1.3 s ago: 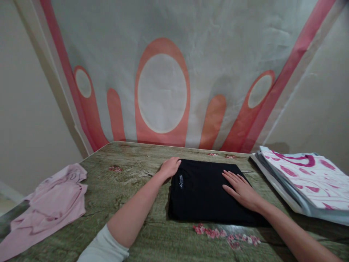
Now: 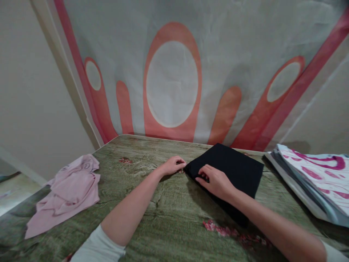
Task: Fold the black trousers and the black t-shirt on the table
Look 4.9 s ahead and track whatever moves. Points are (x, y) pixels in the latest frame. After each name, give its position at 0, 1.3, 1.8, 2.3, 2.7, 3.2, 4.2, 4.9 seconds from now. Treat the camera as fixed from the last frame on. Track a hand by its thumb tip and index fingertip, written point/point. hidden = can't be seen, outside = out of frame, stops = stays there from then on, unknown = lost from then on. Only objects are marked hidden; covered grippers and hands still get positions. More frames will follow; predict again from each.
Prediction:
left hand: (187, 166)/(187, 168) (185, 167)/(187, 164) (187, 168)/(191, 169) (186, 168)/(193, 170) (191, 170)/(199, 166) (201, 181)/(204, 168) (207, 184)/(211, 172) (205, 184)/(210, 174)
right hand: (200, 178)/(201, 175) (197, 179)/(195, 176) (203, 174)/(198, 173) (202, 173)/(201, 174) (203, 175)/(200, 175) (221, 175)/(220, 173) (241, 175)/(236, 174) (246, 208)/(240, 207)

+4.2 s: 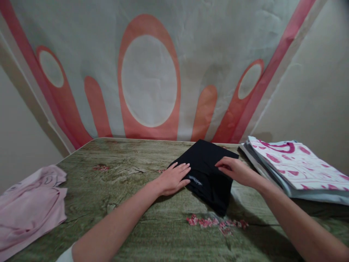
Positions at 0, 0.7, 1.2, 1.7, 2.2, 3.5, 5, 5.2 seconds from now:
folded black t-shirt: (206, 170) (207, 169) (209, 170) (208, 172) (210, 174) (214, 186) (202, 198) (199, 196)
left hand: (189, 181)/(193, 170) (188, 181)/(192, 171) (179, 167)/(183, 162) (167, 162)/(171, 161) (179, 168)/(182, 167) (174, 178)/(172, 176) (214, 204)/(211, 185) (216, 206)/(211, 184)
right hand: (219, 169)/(215, 168) (224, 198)/(219, 199) (223, 184)/(216, 180) (222, 183)/(217, 178) (221, 184)/(219, 179) (220, 202)/(210, 192) (216, 194)/(210, 180) (223, 180)/(218, 167)

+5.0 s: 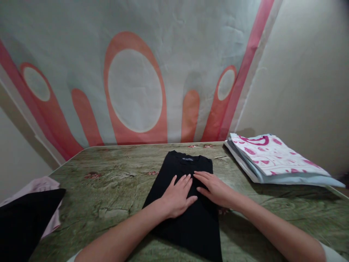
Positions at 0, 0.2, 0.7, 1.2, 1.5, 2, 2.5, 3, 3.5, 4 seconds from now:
folded black t-shirt: (187, 193) (186, 192) (186, 191) (184, 187) (184, 188) (185, 191) (185, 190) (184, 189) (184, 190) (180, 180)
right hand: (199, 188)/(194, 176) (207, 175)/(203, 164) (211, 157)/(210, 158) (207, 159)/(206, 161) (208, 159)/(208, 160) (211, 160)/(210, 161) (212, 159)/(211, 161) (214, 156)/(214, 158) (210, 160)/(211, 161) (210, 155)/(210, 156)

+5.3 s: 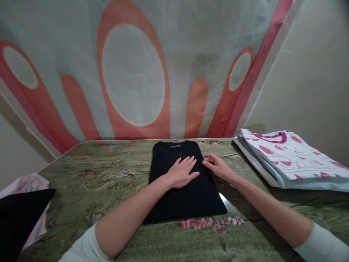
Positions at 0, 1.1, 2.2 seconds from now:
folded black t-shirt: (182, 176) (181, 176) (188, 172)
left hand: (199, 174)/(198, 161) (200, 175)/(201, 162) (180, 164)/(179, 154)
right hand: (204, 162)/(203, 158) (206, 171)/(204, 163) (206, 168)/(202, 158)

